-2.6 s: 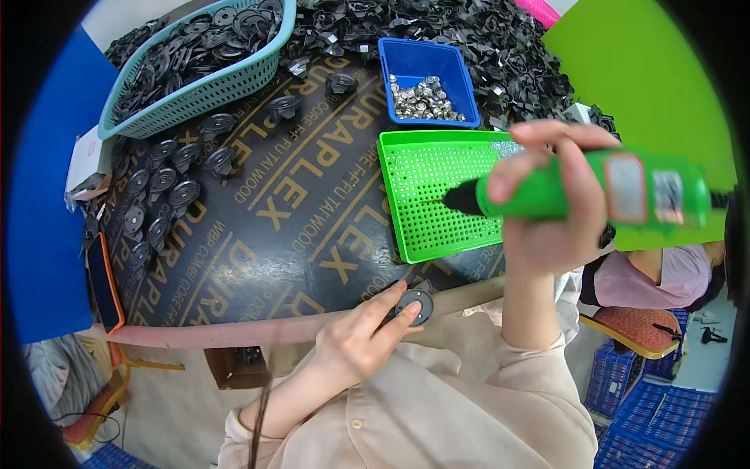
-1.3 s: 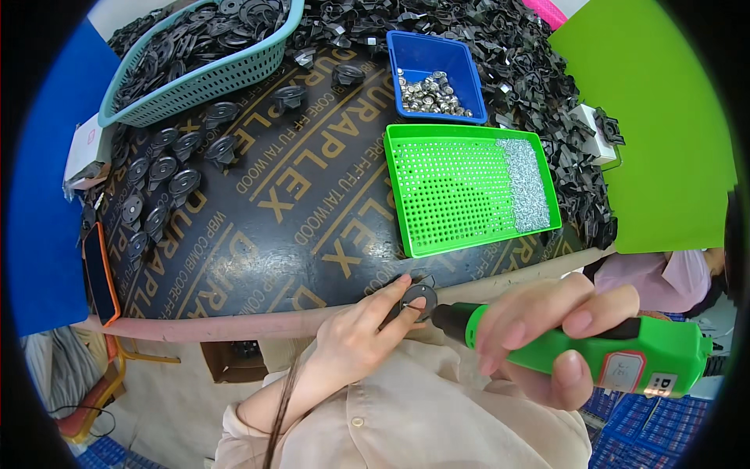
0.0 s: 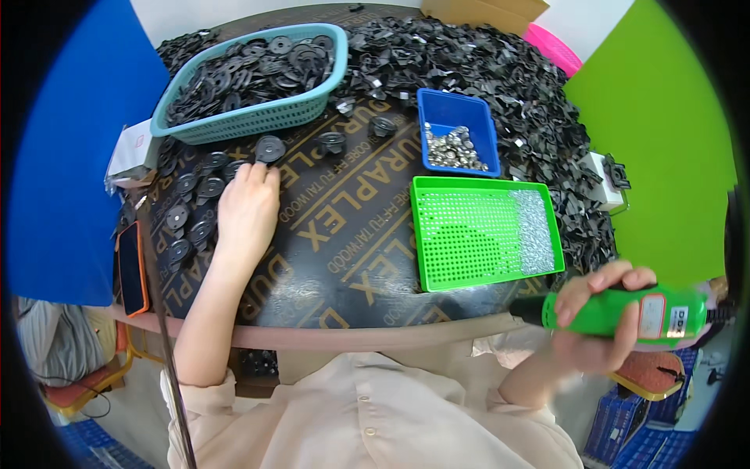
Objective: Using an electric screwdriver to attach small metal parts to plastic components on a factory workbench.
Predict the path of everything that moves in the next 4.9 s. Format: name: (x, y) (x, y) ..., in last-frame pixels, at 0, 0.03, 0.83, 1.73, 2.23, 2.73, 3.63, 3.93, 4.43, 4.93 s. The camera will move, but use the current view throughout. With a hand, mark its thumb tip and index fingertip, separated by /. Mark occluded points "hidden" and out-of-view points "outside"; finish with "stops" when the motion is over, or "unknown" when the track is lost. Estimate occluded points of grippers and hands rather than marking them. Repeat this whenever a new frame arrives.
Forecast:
green electric screwdriver: (615, 314) (614, 309) (554, 200) (555, 356) (577, 258) (552, 212) (550, 355) (543, 357) (533, 362) (554, 200)
left hand: (272, 198)/(276, 171) (272, 202)/(275, 176) (408, 353)/(418, 338) (423, 358)/(423, 334) (422, 356)/(423, 335) (421, 358)/(423, 336) (423, 356)/(424, 335) (422, 354)/(423, 335) (421, 354)/(421, 336) (425, 356)/(427, 335)
right hand: (634, 312)/(633, 269) (632, 300)/(632, 262) (522, 177)/(523, 161) (526, 362)/(550, 331) (573, 238)/(565, 196) (523, 185)/(520, 165) (528, 374)/(547, 336) (522, 374)/(538, 337) (486, 386)/(510, 351) (526, 175)/(520, 158)

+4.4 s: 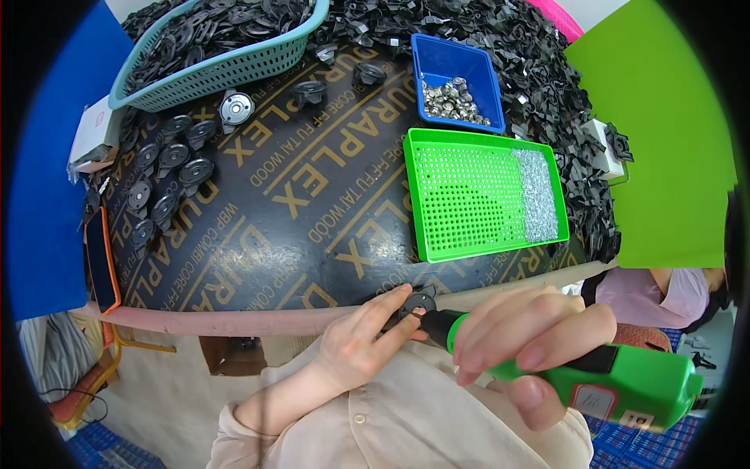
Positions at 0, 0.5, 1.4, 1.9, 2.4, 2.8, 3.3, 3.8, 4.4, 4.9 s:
green electric screwdriver: (568, 368) (580, 162) (614, 350) (584, 360) (603, 366) (593, 329) (630, 321) (633, 321) (639, 307) (594, 172)
black plastic disc assembly: (418, 308) (420, 308) (423, 308) (426, 307) (412, 376) (456, 353) (398, 376) (318, 397) hidden hidden
left hand: (413, 331)/(413, 313) (417, 333)/(420, 312) (418, 336)/(423, 305) (415, 329)/(420, 303) (369, 385)/(382, 370) (365, 365)/(368, 350) (425, 357)/(439, 342) (308, 346)/(304, 334) (265, 121)/(249, 105) (348, 259)/(371, 222)
right hand: (510, 396)/(542, 356) (549, 128)/(538, 108) (618, 368)/(635, 322) (552, 377)/(576, 341) (601, 396)/(615, 351) (584, 354)/(592, 309) (638, 322)/(647, 287) (649, 327)/(655, 292) (652, 307)/(651, 282) (567, 145)/(570, 125)

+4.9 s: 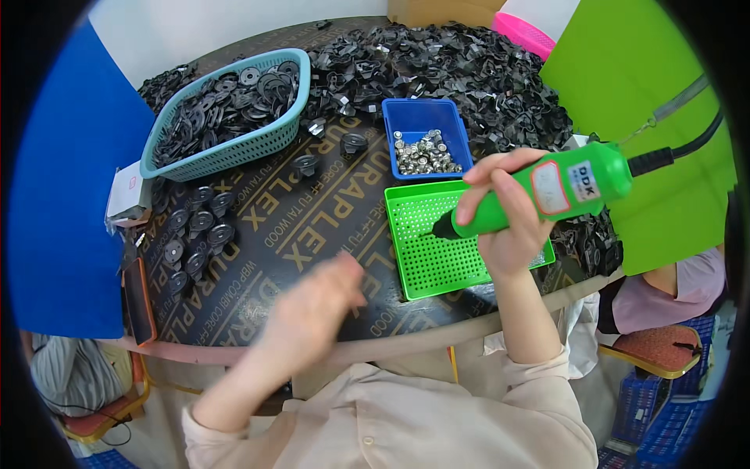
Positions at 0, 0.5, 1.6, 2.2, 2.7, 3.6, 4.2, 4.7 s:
green electric screwdriver: (537, 193) (521, 189) (559, 349) (531, 360) (513, 183) (524, 358) (506, 366) (505, 184)
left hand: (344, 303)/(357, 271) (398, 356)/(419, 342) (416, 359)/(415, 339) (414, 357)/(412, 338) (412, 356)/(414, 339) (416, 356)/(411, 339) (415, 356)/(409, 340) (415, 356)/(415, 339)
right hand: (504, 177)/(505, 157) (480, 170)/(482, 155) (563, 358)/(575, 320) (475, 371)/(505, 341) (474, 162)/(472, 144) (489, 378)/(513, 335) (446, 386)/(471, 351) (468, 168)/(460, 151)

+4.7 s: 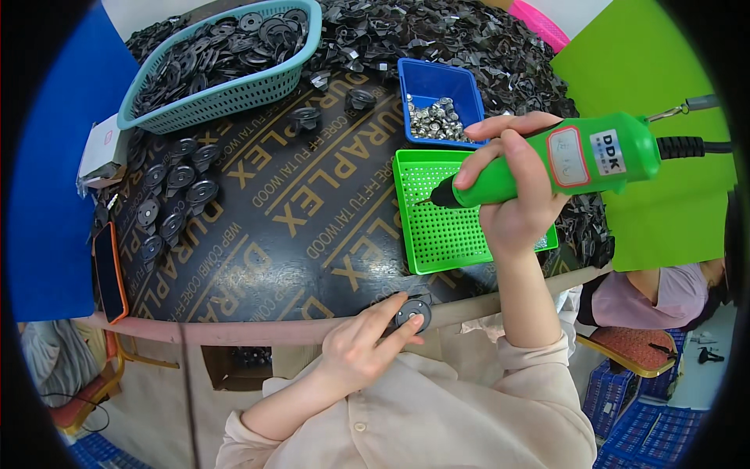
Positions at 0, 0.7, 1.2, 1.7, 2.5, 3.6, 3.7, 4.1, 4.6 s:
green electric screwdriver: (548, 163) (557, 165) (573, 363) (553, 377) (599, 334) (614, 311) (618, 311) (622, 239) (562, 164)
black plastic disc assembly: (202, 192) (202, 192) (202, 192) (202, 192) (202, 192) (202, 192) (202, 192) (199, 194) (405, 312)
black plastic disc assembly: hidden hidden hidden (161, 301) (161, 301) (203, 378) hidden hidden hidden
left hand: (415, 334)/(419, 316) (414, 339)/(410, 316) (414, 335)/(413, 312) (415, 333)/(414, 311) (178, 357)/(142, 338) (219, 399)/(202, 377) (195, 358)/(174, 335) (195, 214)/(195, 192) (377, 328)/(398, 308)
right hand: (513, 140)/(505, 122) (525, 141)/(520, 118) (544, 384)/(572, 341) (509, 390)/(531, 359) (621, 335)/(625, 303) (626, 313)/(630, 280) (629, 314)/(633, 280) (635, 218)/(633, 190) (538, 137)/(538, 125)

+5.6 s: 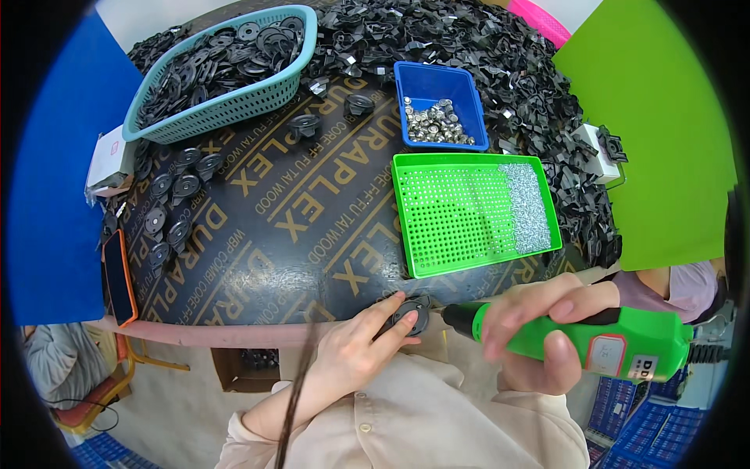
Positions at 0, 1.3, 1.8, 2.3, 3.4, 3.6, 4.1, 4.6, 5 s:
green electric screwdriver: (574, 335) (552, 163) (549, 156) (563, 346) (547, 157) (546, 157) (605, 341) (548, 397) (614, 356)
black plastic disc assembly: (411, 317) (410, 319) (410, 318) (410, 316) (411, 318) (411, 317) (415, 317) (414, 316) (318, 383)
left hand: (411, 340)/(410, 315) (412, 337)/(411, 314) (411, 340)/(411, 318) (411, 334)/(409, 315) (413, 337)/(410, 317) (413, 338)/(409, 317) (416, 336)/(414, 314) (411, 334)/(411, 311) (327, 406)/(319, 378)
right hand: (544, 343)/(562, 306) (513, 139)/(515, 124) (514, 131)/(514, 122) (528, 361)/(556, 315) (518, 127)/(514, 118) (513, 130)/(510, 124) (599, 351)/(619, 307) (491, 404)/(516, 372) (617, 375)/(631, 333)

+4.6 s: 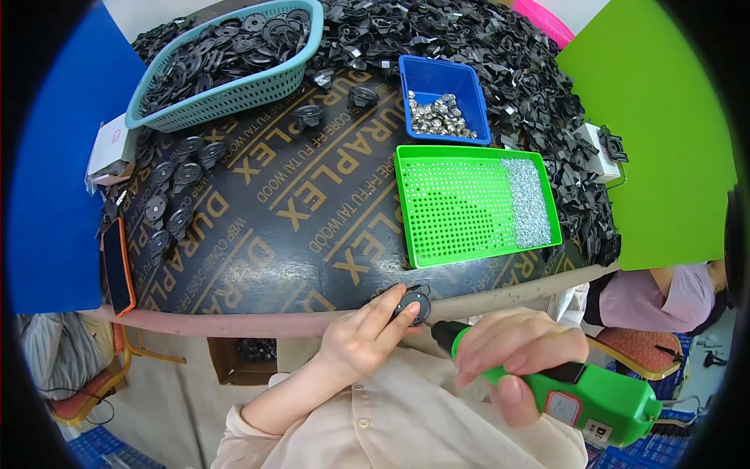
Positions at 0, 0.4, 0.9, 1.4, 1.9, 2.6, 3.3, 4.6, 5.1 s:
green electric screwdriver: (551, 386) (615, 347) (617, 323) (568, 163) (564, 161) (571, 329) (583, 180) (562, 359) (620, 252)
black plastic disc assembly: (414, 307) (317, 374) hidden hidden hidden hidden hidden hidden hidden
black plastic disc assembly: (212, 152) (212, 152) (297, 225) (406, 308) stops
left hand: (410, 326)/(411, 303) (324, 397)/(318, 368) (205, 167)/(207, 151) (379, 325)/(402, 310) (405, 336)/(406, 311) (406, 335)/(406, 309) stops
right hand: (494, 393)/(519, 360) (619, 366)/(631, 324) (626, 326)/(632, 293) (542, 133)/(540, 118) (537, 132)/(532, 120) (527, 333)/(557, 293) (570, 149)/(569, 135) (521, 375)/(546, 338) (616, 231)/(625, 201)

